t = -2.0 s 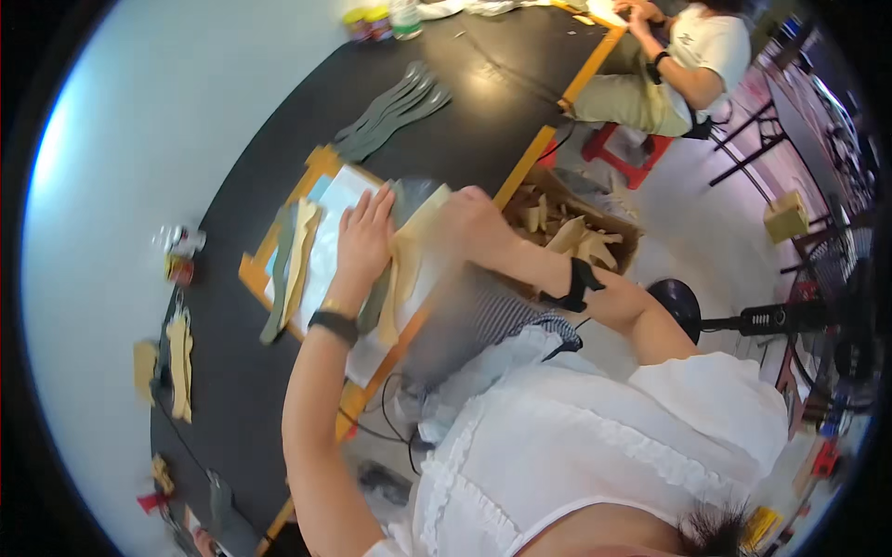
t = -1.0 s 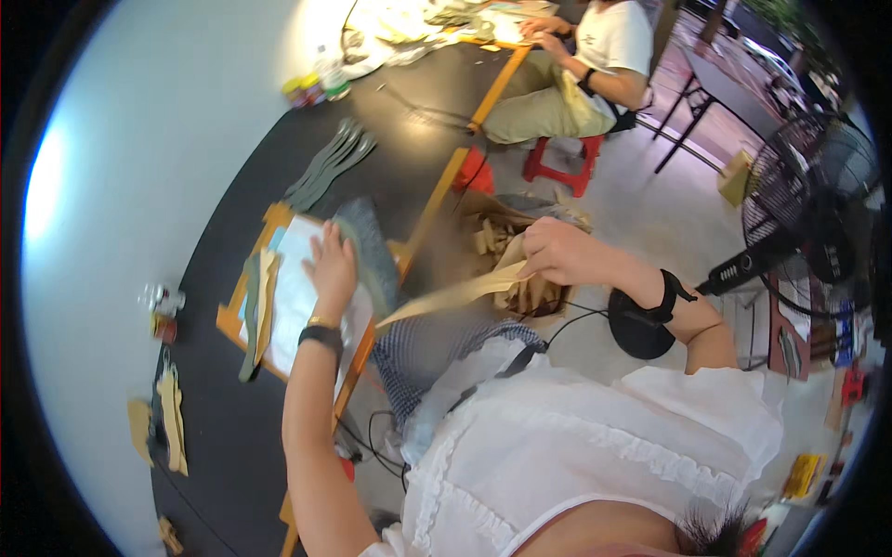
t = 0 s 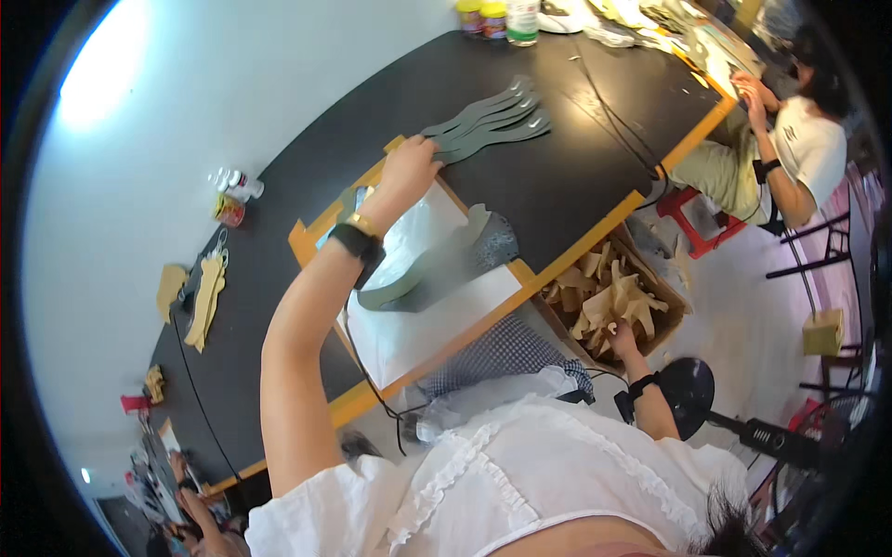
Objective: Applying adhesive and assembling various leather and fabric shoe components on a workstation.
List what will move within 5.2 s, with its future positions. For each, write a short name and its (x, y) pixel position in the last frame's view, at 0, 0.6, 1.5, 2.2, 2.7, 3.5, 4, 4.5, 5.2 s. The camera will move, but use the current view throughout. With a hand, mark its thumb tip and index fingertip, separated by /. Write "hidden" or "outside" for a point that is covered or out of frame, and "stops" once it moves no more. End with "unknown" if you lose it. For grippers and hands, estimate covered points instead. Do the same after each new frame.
green and black mesh shoe panel: (442, 262) (442, 262) (425, 288) (428, 290) (429, 291) (435, 280) (441, 282) (433, 277) (469, 267)
dark green strip with white logo: (488, 138) (475, 185) (474, 257) (459, 269) (460, 268) (459, 262) (460, 270) (430, 262) (454, 256)
left hand: (435, 162)/(436, 151) (453, 201)/(455, 188) (385, 334)/(372, 314) (384, 333)/(382, 313) (385, 333)/(385, 312) (389, 325)/(384, 309) (397, 317)/(390, 307) (386, 320)/(386, 310) (473, 233)/(468, 245)
right hand: (603, 330)/(610, 308) (569, 311)/(552, 292) (405, 288)/(418, 280) (411, 296)/(420, 288) (414, 296)/(424, 287) (424, 288)/(431, 276) (426, 292)/(430, 279) (454, 235)/(475, 233) (513, 218)/(513, 192)

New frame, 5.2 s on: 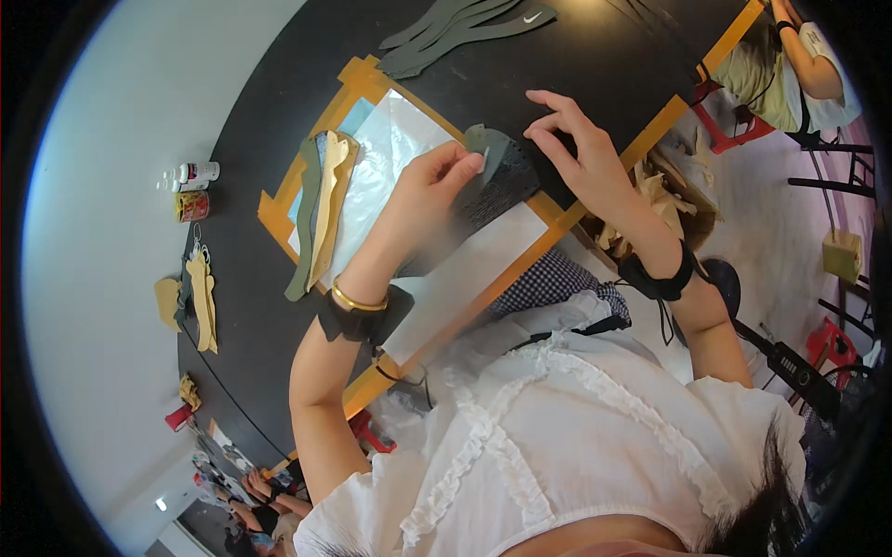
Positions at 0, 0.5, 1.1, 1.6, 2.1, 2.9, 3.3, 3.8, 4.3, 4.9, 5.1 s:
green and black mesh shoe panel: (481, 202) (482, 209) (478, 211) (477, 215) (478, 216) (467, 230) (460, 230) (472, 223) (483, 200) (389, 290) (309, 365)
dark green strip with white logo: (460, 195) (458, 198) (461, 204) (461, 207) (463, 204) (465, 201) (451, 213) (456, 205) (463, 205) (377, 293) (304, 359)
left hand: (480, 162)/(475, 176) (472, 159)/(467, 176) (481, 167)/(469, 174) (482, 166)/(464, 172) (485, 167)/(462, 176) (463, 169)/(452, 168) (439, 212)/(428, 212) (445, 213)/(431, 203) (431, 239)/(406, 223) (348, 355)/(340, 340) (285, 414)/(278, 400)
right hand: (532, 138)/(528, 102) (543, 153)/(517, 115) (539, 160)/(511, 125) (538, 162)/(510, 128) (537, 164)/(510, 133) (516, 184)/(482, 165) (518, 202)/(464, 196) (540, 181)/(489, 176) (543, 157)/(506, 159) (548, 118)/(504, 98) (576, 133)/(538, 110)

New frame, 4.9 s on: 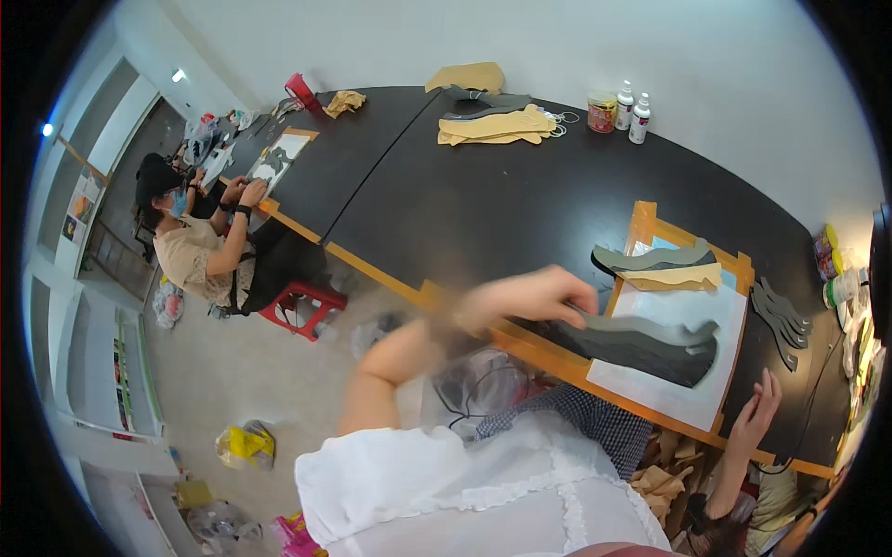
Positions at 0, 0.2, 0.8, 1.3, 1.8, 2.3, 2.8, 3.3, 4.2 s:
green and black mesh shoe panel: (644, 348) (502, 272) (420, 182) stops
dark green strip with white logo: (644, 341) (502, 264) (422, 184) stops
green and black mesh shoe panel: (652, 258) (652, 258) (652, 258) (652, 263) (691, 276) (755, 374) (738, 338) (707, 190) (692, 352)
tan backing paper: (673, 277) (673, 277) (673, 277) (677, 282) (705, 304) (768, 407) (773, 382) (774, 440) hidden
left hand: (579, 328)/(585, 316) (432, 249)/(442, 237) (630, 254)/(635, 243) (672, 270)/(669, 250) (711, 276)/(705, 265) (764, 382)/(763, 370) (782, 310)/(776, 321) (705, 175)/(702, 173) (748, 257)/(746, 249)
right hand: (756, 397)/(764, 370) (744, 415)/(751, 389) (725, 431)/(733, 405) (719, 458)/(728, 438) (716, 435)/(725, 422) (762, 394)/(755, 394) (775, 387)/(757, 390) (760, 480)/(746, 474) (627, 531)/(635, 538)

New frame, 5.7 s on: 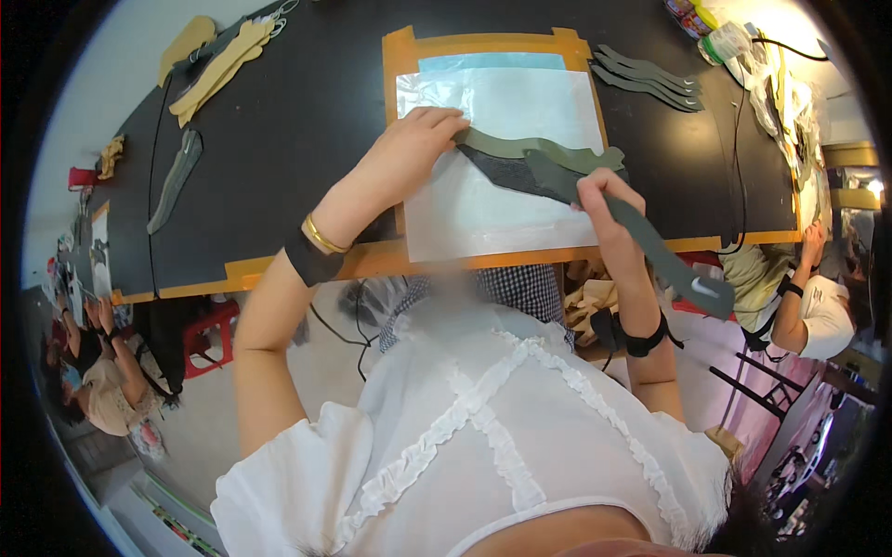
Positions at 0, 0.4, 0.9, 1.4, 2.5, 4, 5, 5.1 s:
green and black mesh shoe panel: (530, 162) (524, 174) (524, 180) (523, 182) (521, 181) (526, 177) (528, 217) (529, 217)
dark green strip with white logo: (634, 227) (594, 176) (572, 176) (572, 182) (571, 181) (545, 165) (569, 185) (571, 185)
left hand: (451, 143)/(467, 123) (420, 189)/(451, 156) (408, 201)/(464, 169) (409, 205)/(464, 175) (410, 202)/(465, 170) (438, 185)/(464, 165) (582, 177)/(569, 175) (581, 177)/(567, 175)
right hand: (577, 186)/(579, 201) (519, 154)/(530, 163) (504, 166)/(516, 169) (505, 171)/(516, 172) (506, 171)/(520, 172) (600, 157)/(605, 167) (629, 203)/(632, 196) (629, 203)/(632, 196)

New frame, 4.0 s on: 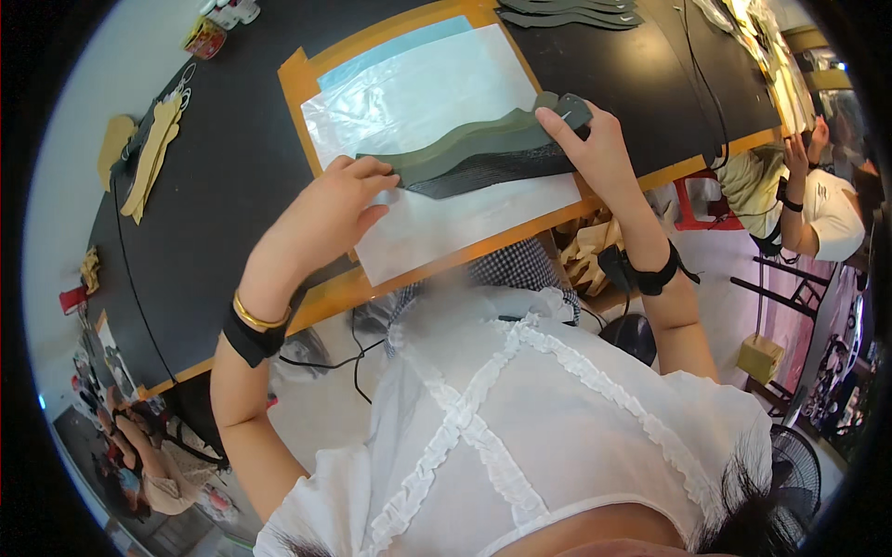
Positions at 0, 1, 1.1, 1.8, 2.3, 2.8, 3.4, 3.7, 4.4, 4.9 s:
green and black mesh shoe panel: (474, 156) (502, 184) (502, 184) (500, 187) (498, 191) (493, 189) (496, 194) (501, 186) (498, 190) (483, 175)
dark green strip with white logo: (481, 143) (498, 169) (499, 169) (501, 177) (499, 180) (500, 178) (508, 180) (510, 171) (508, 175) (490, 165)
left hand: (375, 205)/(394, 174) (525, 143)/(510, 145) (523, 143)/(509, 145) (529, 146)/(513, 141) (527, 148)/(515, 143) (527, 149)/(513, 143) (534, 146)/(521, 141) (536, 139)/(518, 136) (532, 147)/(515, 140) (509, 143)/(515, 122)
right hand: (536, 116)/(547, 123) (587, 153)/(588, 144) (587, 153)/(588, 145) (585, 158)/(584, 147) (585, 160)/(583, 149) (568, 165)/(564, 143) (568, 166)/(562, 147) (585, 161)/(580, 142) (583, 167)/(585, 149) (548, 179)/(537, 144)

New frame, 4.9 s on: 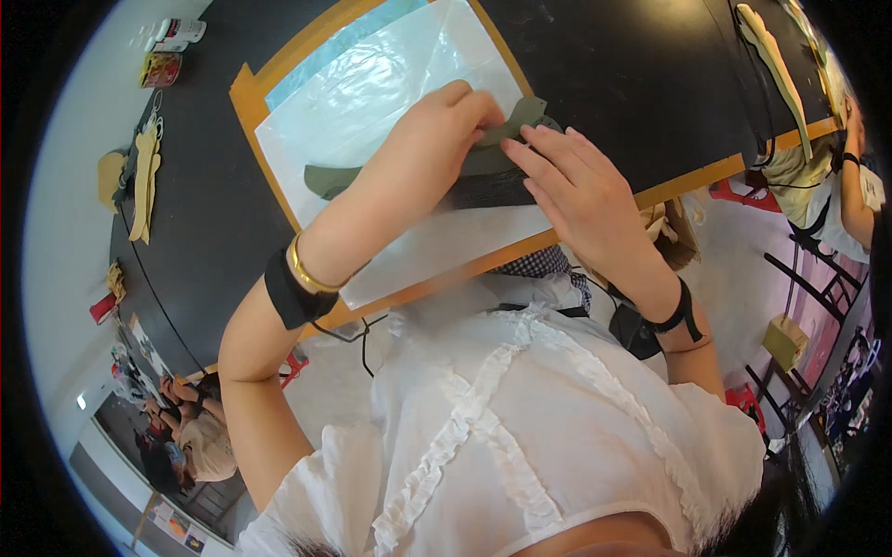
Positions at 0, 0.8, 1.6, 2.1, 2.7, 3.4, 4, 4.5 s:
green and black mesh shoe panel: (463, 174) (436, 166) (400, 132) (205, 262) stops
dark green strip with white logo: (471, 162) (439, 159) (397, 136) (208, 264) stops
green shoe panel with tan backing: (776, 72) (776, 72) (776, 72) (776, 72) (773, 73) (831, 104) outside (446, 31)
left hand: (484, 142)/(491, 115) (381, 237)/(389, 174) (280, 205)/(267, 185) (118, 320)/(117, 299) (139, 400)/(128, 374) unknown
right hand: (535, 184)/(516, 146) (512, 192)/(506, 152) (618, 148)/(623, 126) (806, 156)/(815, 152) (794, 129)/(792, 123) (818, 149)/(828, 133) (495, 151)/(534, 43) (559, 36)/(560, 5)

